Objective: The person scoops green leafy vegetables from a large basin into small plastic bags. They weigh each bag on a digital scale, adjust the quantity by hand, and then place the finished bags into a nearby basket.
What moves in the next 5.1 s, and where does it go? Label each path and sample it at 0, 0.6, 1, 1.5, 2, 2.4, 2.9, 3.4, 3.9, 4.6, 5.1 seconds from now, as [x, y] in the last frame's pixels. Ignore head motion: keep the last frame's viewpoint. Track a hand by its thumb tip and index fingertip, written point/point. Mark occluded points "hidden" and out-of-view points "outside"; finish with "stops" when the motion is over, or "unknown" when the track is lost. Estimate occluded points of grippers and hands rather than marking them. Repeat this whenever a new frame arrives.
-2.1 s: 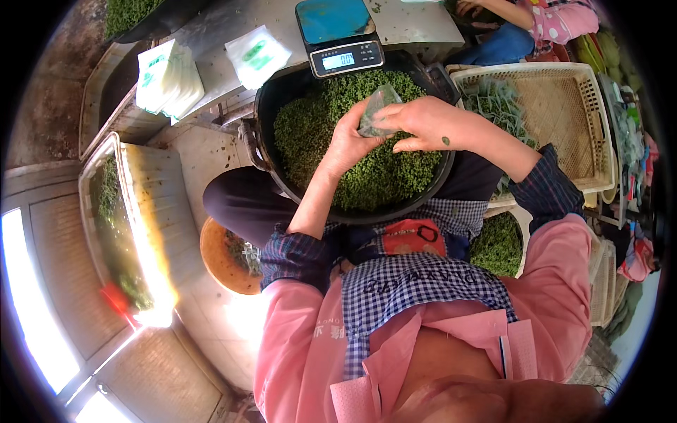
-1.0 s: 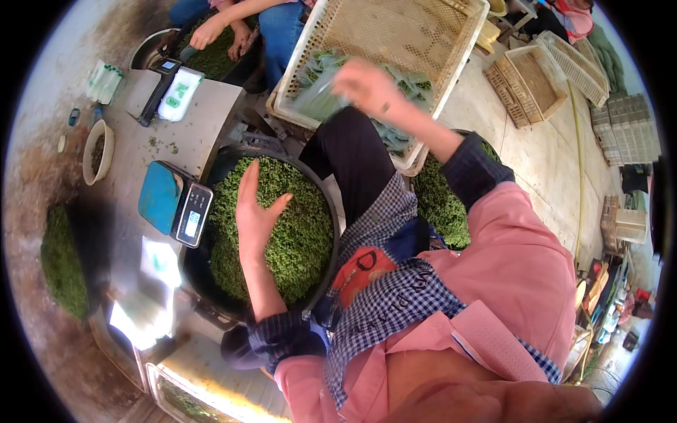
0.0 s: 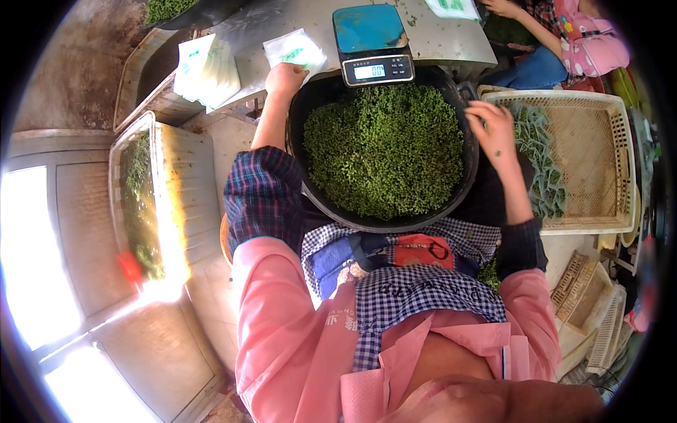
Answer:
small clear plastic bag: [294, 53] [380, 110] [334, 113] [315, 139] [374, 135] [371, 127] [368, 131] [365, 136] [367, 121] [377, 117] [394, 123]
handful of green sprigs: hidden hidden hidden [357, 171] [410, 124] [413, 121] [387, 129] [401, 133] [403, 128] [394, 133] hidden
left hand: [308, 74]/[301, 72] [358, 106]/[361, 100] [319, 117]/[320, 103] [310, 143]/[309, 128] [375, 139]/[378, 135] [383, 133]/[386, 125] [373, 136]/[382, 133] [389, 140]/[393, 145] [385, 134]/[391, 122] [383, 125]/[389, 121] [391, 128]/[398, 121]
right hand: [471, 117]/[471, 112] [408, 106]/[403, 111] [381, 116]/[374, 114] [365, 179]/[356, 163] [434, 112]/[415, 104] [430, 108]/[417, 93] [389, 134]/[385, 116] [406, 145]/[403, 120] [401, 139]/[403, 121] [402, 142]/[409, 121] [409, 132]/[406, 128]

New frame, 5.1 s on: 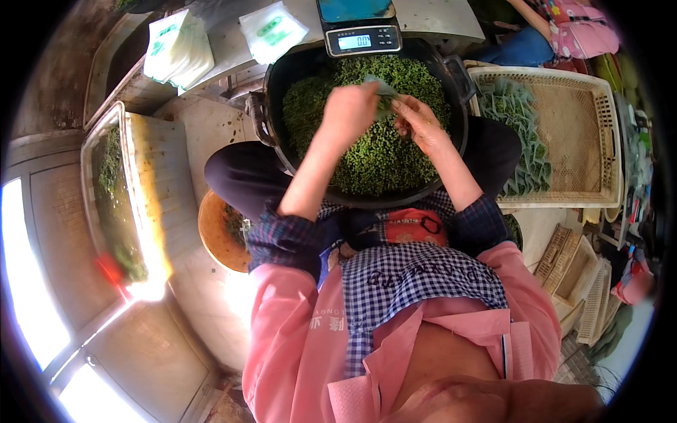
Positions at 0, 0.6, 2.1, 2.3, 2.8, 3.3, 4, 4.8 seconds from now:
small clear plastic bag: [381, 95] outside stops
left hand: [380, 99]/[386, 92] [353, 25]/[350, 18] [379, 117]/[378, 114] [387, 124]/[387, 120] [381, 125]/[381, 121] [380, 121]/[375, 122] [376, 114]/[378, 102] [369, 86]/[368, 79]
right hand: [397, 104]/[392, 100] [370, 127]/[370, 116] [374, 14]/[376, 9] [367, 13]/[375, 8] [391, 25]/[383, 26] [382, 100]/[382, 97] [370, 18]/[376, 13] [376, 81]/[378, 79]

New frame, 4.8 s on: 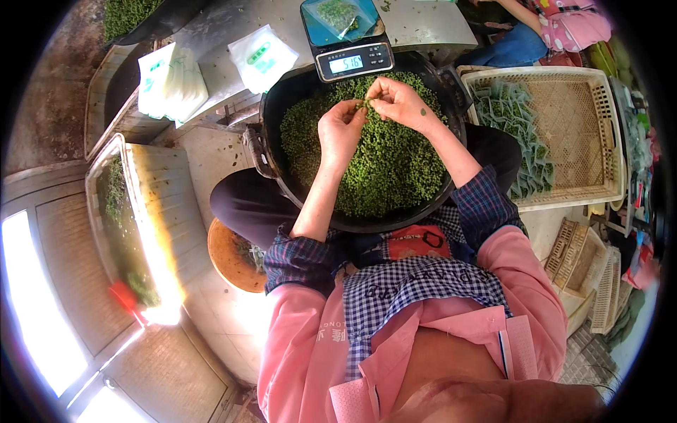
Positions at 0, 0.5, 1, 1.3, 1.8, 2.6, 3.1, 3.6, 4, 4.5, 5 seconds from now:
small clear plastic bag: [337, 15] [337, 15] [337, 15] [337, 15] [337, 15] [337, 15] [359, 91] [394, 122] hidden hidden hidden
left hand: [363, 109]/[361, 102] [357, 124]/[356, 124] [373, 132]/[375, 135] [359, 134]/[363, 131] [363, 141]/[365, 140] [358, 144]/[355, 137] [369, 111]/[351, 85] [396, 136]/[385, 104] [381, 130]/[375, 100] [271, 80]/[262, 77] [275, 72]/[269, 71]
right hand: [370, 104]/[371, 102] [369, 52]/[371, 49] [367, 54]/[375, 45] [368, 61]/[371, 57] [372, 61]/[377, 57] [373, 41]/[375, 31] [356, 66]/[348, 59] [414, 145]/[410, 110] [538, 131]/[540, 130] [553, 160]/[559, 158] [439, 109]/[440, 102]

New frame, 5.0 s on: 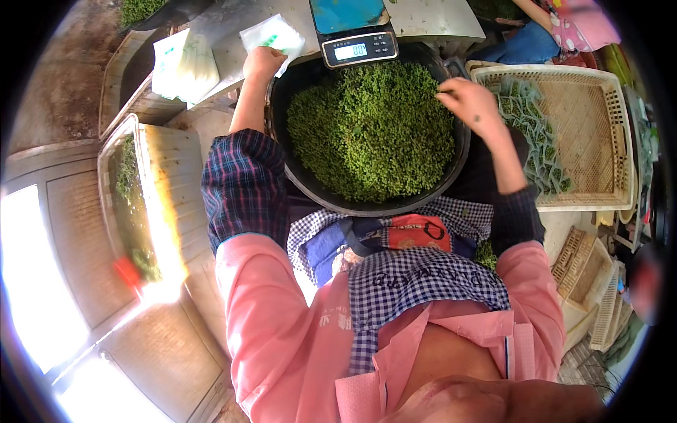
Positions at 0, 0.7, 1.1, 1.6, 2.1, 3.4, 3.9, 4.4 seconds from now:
small clear plastic bag: [272, 39] [373, 90] [321, 107] [313, 125] [365, 113] [360, 113] [362, 115] [358, 104]
handful of green sprigs: hidden hidden hidden [372, 139] [404, 106] [386, 113] [410, 109] [396, 113]
left hand: [286, 57]/[280, 57] [347, 97]/[354, 89] [311, 113]/[311, 99] [310, 127]/[308, 114] [372, 123]/[371, 110] [376, 118]/[382, 107] [393, 127]/[396, 108] [378, 114]/[383, 105]
right hand: [443, 98]/[445, 91] [401, 82]/[392, 85] [366, 175]/[353, 135] [367, 136]/[367, 126] [425, 92]/[406, 83] [390, 123]/[383, 105] [400, 122]/[403, 101] [396, 122]/[401, 103]

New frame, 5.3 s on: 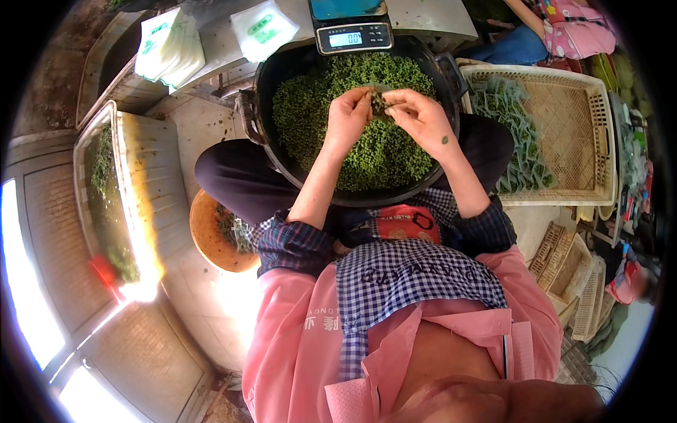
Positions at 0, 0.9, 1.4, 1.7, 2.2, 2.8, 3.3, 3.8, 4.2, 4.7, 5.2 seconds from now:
small clear plastic bag: [377, 99] [376, 95] outside outside outside outside outside outside stops
small pinch of green sprigs: hidden hidden hidden hidden hidden hidden [376, 32] [362, 16] [363, 17] [363, 19] hidden
left hand: [368, 96]/[377, 92] [369, 72]/[376, 67] [340, 43]/[335, 40] [343, 89]/[349, 92] [344, 92]/[351, 91] [345, 93]/[353, 93] [351, 27]/[326, 14] [343, 27]/[337, 10] [345, 39]/[333, 15] [347, 69]/[344, 58] [352, 86]/[352, 77]
right hand: [392, 112]/[391, 89] [410, 89]/[407, 76] [374, 118]/[376, 105] [375, 123]/[378, 117] [383, 69]/[386, 72] [381, 127]/[388, 122] [384, 21]/[384, 27] [362, 16]/[375, 4] [366, 22]/[379, 6] [363, 19]/[379, 4] [367, 40]/[381, 38]

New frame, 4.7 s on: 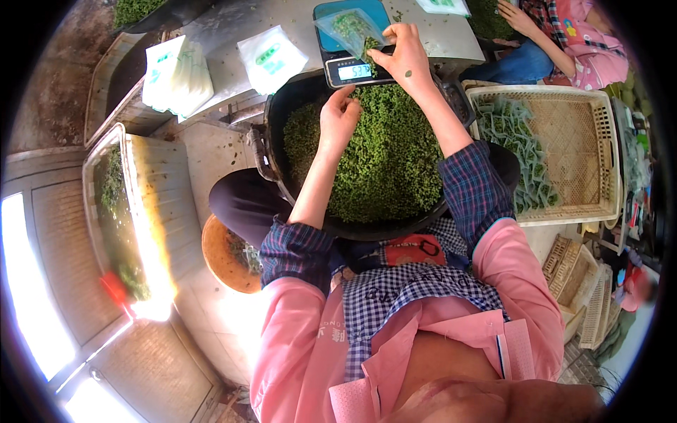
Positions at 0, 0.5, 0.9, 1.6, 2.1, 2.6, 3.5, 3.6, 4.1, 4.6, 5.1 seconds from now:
left hand: [356, 101]/[354, 89] [362, 118]/[361, 107] [362, 122]/[362, 111] [358, 139]/[362, 127] [366, 147]/[372, 129] [368, 140]/[372, 131] [254, 177]/[258, 172] [202, 211]/[207, 208] [216, 198]/[212, 201] [374, 139]/[376, 149] [373, 146]/[377, 156]
right hand: [371, 49]/[388, 32] [376, 71]/[390, 69] [372, 53]/[377, 51] [384, 140]/[386, 134] [382, 130]/[384, 126] [390, 92]/[385, 91] [394, 116]/[391, 108] [394, 116]/[393, 111] [388, 135]/[386, 130] [381, 144]/[379, 139] [378, 73]/[373, 70]

